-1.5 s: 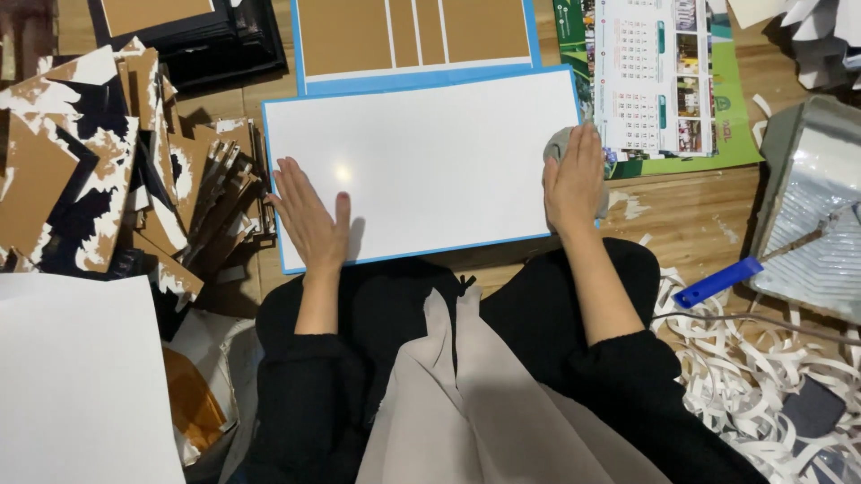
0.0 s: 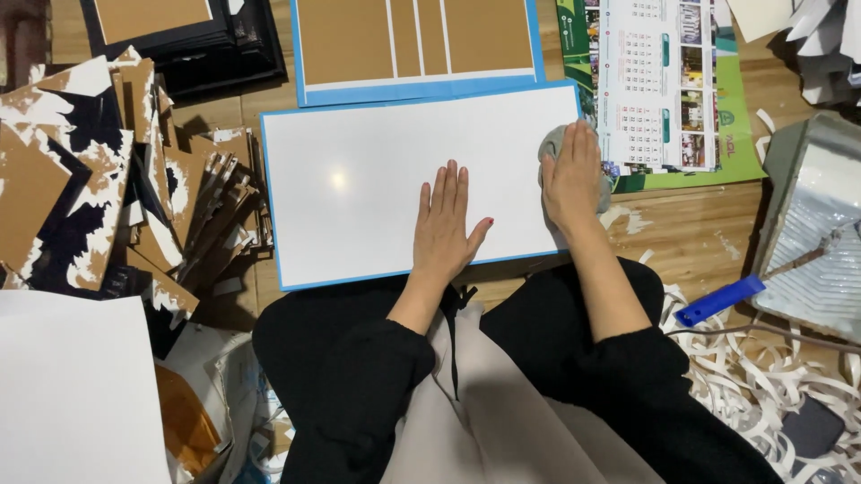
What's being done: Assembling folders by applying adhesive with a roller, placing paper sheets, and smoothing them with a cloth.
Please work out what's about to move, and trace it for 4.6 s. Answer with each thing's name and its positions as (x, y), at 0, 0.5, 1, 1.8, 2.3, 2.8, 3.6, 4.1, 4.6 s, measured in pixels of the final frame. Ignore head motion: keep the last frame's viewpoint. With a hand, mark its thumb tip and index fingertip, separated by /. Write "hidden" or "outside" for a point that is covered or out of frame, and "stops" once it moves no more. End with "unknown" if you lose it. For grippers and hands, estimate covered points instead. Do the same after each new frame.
grey cloth: (570, 169) (573, 211) (361, 171) (335, 135) (566, 170) (488, 111) (502, 213) (495, 165) (484, 256)
left hand: (495, 216)/(464, 170) (497, 218)/(465, 170) (517, 248)/(490, 191) (498, 243)/(486, 194) (408, 199)/(366, 156) (359, 174)/(314, 138) stops
right hand: (546, 158)/(571, 129) (546, 191)/(572, 162) (328, 199)/(320, 152) (304, 155)/(293, 111) (536, 167)/(551, 131) (469, 109)/(468, 100) (481, 209)/(480, 200) (475, 164)/(475, 154) (454, 255)/(465, 227)

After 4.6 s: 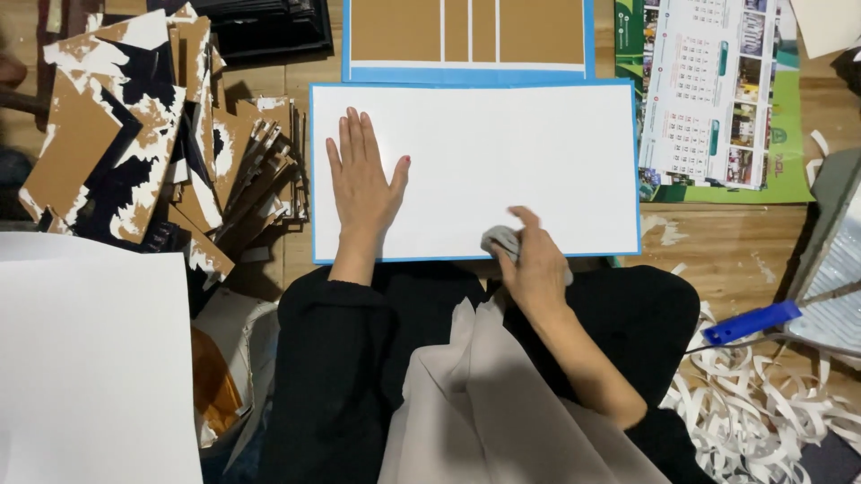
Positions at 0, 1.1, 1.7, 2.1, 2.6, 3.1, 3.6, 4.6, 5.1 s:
grey cloth: (522, 253) (509, 277) (473, 107) (479, 225) (474, 136) (467, 246) (434, 253) (633, 233) (457, 143)
left hand: (407, 155)/(365, 118) (404, 157)/(363, 120) (404, 154)/(362, 115) (406, 154)/(364, 117) (404, 155)/(361, 116) (352, 141)/(347, 109) (375, 144)/(367, 117) (404, 160)/(374, 124) (392, 162)/(369, 127)
right hand: (491, 249)/(506, 222) (477, 265)/(478, 261) (439, 91)/(450, 91) (447, 216)/(453, 219) (439, 120)/(449, 124) (436, 241)/(436, 231) (403, 274)/(401, 241) (598, 205)/(641, 179) (421, 153)/(423, 115)

